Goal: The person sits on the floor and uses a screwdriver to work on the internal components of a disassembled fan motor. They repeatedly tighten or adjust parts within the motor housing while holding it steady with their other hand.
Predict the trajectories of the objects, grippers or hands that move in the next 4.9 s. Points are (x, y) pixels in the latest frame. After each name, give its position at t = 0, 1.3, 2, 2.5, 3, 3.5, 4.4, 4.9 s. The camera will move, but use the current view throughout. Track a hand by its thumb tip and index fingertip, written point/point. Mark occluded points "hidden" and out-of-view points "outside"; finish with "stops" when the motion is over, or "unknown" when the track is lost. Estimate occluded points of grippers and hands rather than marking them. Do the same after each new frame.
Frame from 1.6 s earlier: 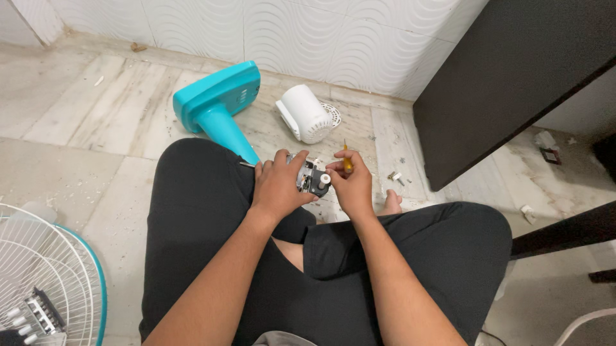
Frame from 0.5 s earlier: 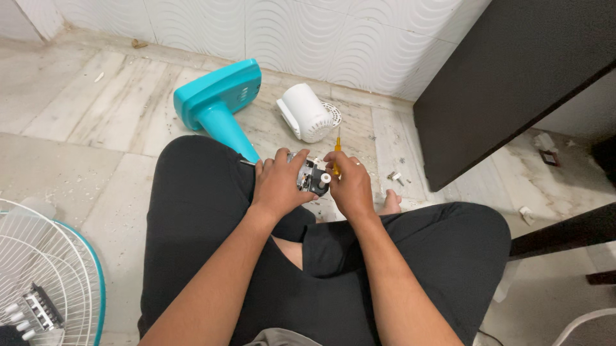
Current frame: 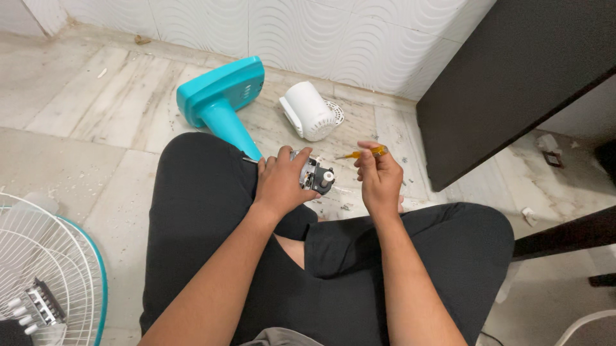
yellow-handled screwdriver: (362, 154) (353, 158) (349, 157) (345, 159) (347, 156) (343, 156) (348, 160) (353, 155)
right hand: (364, 150)/(359, 144) (351, 156)/(364, 142) (344, 148)/(353, 141) (343, 151)/(346, 141) (343, 146)/(352, 138) (343, 150)/(349, 139) (345, 144)/(357, 150) (347, 153)/(358, 143)

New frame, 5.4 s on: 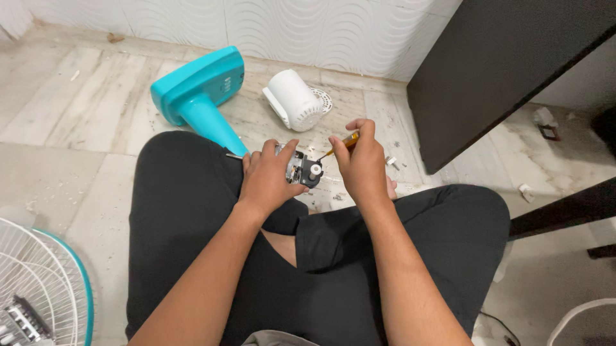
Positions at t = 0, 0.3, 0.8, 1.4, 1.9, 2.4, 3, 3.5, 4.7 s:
yellow-handled screwdriver: (343, 144) (340, 144) (336, 146) (339, 146) (338, 144) (327, 154) (339, 146) (337, 151) (336, 146)
right hand: (332, 139)/(352, 127) (333, 139)/(348, 124) (330, 144)/(340, 132) (331, 137)/(347, 129) (331, 139)/(340, 126) (327, 142)/(323, 126) (332, 143)/(335, 119) (334, 139)/(340, 130) (331, 140)/(339, 114)

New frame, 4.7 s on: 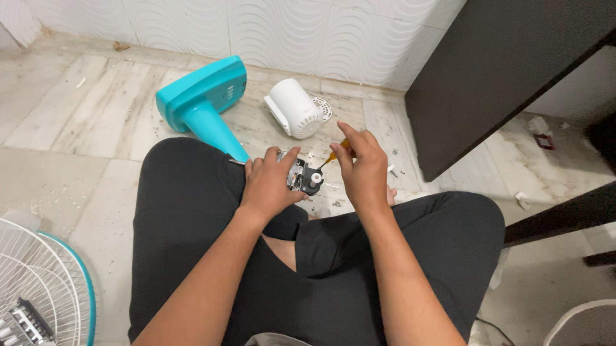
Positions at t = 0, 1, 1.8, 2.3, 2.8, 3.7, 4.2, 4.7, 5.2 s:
right hand: (331, 147)/(338, 122) (334, 143)/(331, 124) (329, 145)/(334, 133) (328, 149)/(332, 128) (330, 147)/(331, 130) stops

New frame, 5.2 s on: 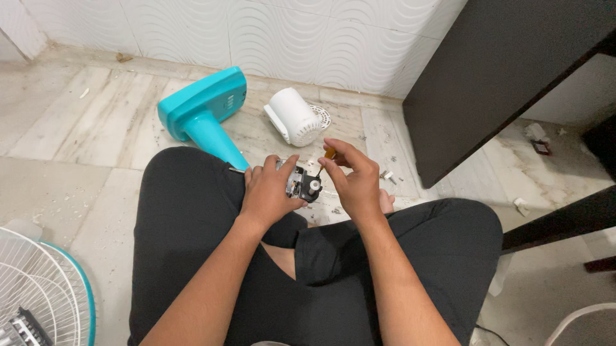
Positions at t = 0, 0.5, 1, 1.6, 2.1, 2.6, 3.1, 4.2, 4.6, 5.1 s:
yellow-handled screwdriver: (327, 158) (358, 152) (331, 168) (369, 157) (398, 160) (412, 190) (423, 215) (438, 174) (442, 199) (438, 195)
right hand: (322, 162)/(327, 141) (354, 152)/(354, 135) (317, 177)/(323, 150) (349, 156)/(358, 141) (378, 161)/(386, 155) (405, 181)/(415, 185) (410, 187)/(411, 191) (442, 175)/(442, 180) (451, 200)/(454, 202) (442, 189)/(448, 195)

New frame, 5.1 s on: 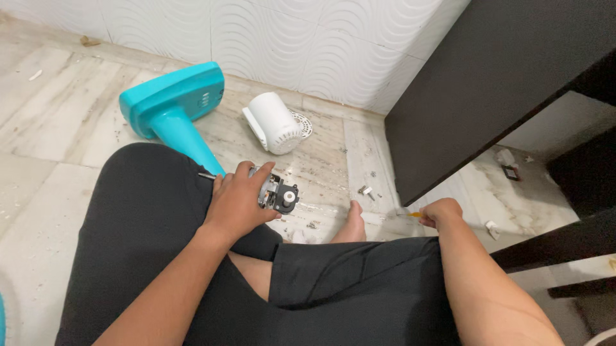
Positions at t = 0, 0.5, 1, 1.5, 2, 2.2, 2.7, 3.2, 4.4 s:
yellow-handled screwdriver: (416, 214) (407, 203) (408, 199) (410, 208) (413, 205) (411, 206) (409, 206) (408, 203) (406, 201)
right hand: (420, 209)/(425, 215) (416, 204)/(419, 204) (416, 193)/(420, 200) (419, 201)/(423, 209) (423, 201)/(428, 208) (420, 201)/(424, 207) (417, 201)/(421, 209) (416, 197)/(421, 206) (415, 196)/(418, 204)

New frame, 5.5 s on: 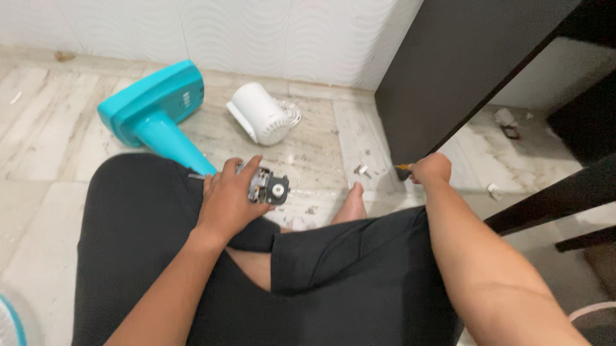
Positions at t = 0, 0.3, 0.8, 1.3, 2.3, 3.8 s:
yellow-handled screwdriver: (403, 166) (398, 173) (398, 173) (402, 155) (308, 165) (281, 177)
left hand: (270, 210)/(258, 156) (271, 212)/(259, 157) (270, 211)/(259, 156) (272, 213)/(260, 158) (271, 199)/(251, 154) (271, 197)/(247, 154)
right hand: (411, 167)/(413, 173) (407, 172)/(409, 178) (407, 172)/(409, 177) (417, 153)/(415, 154) (310, 170)/(323, 151) (285, 179)/(285, 159)

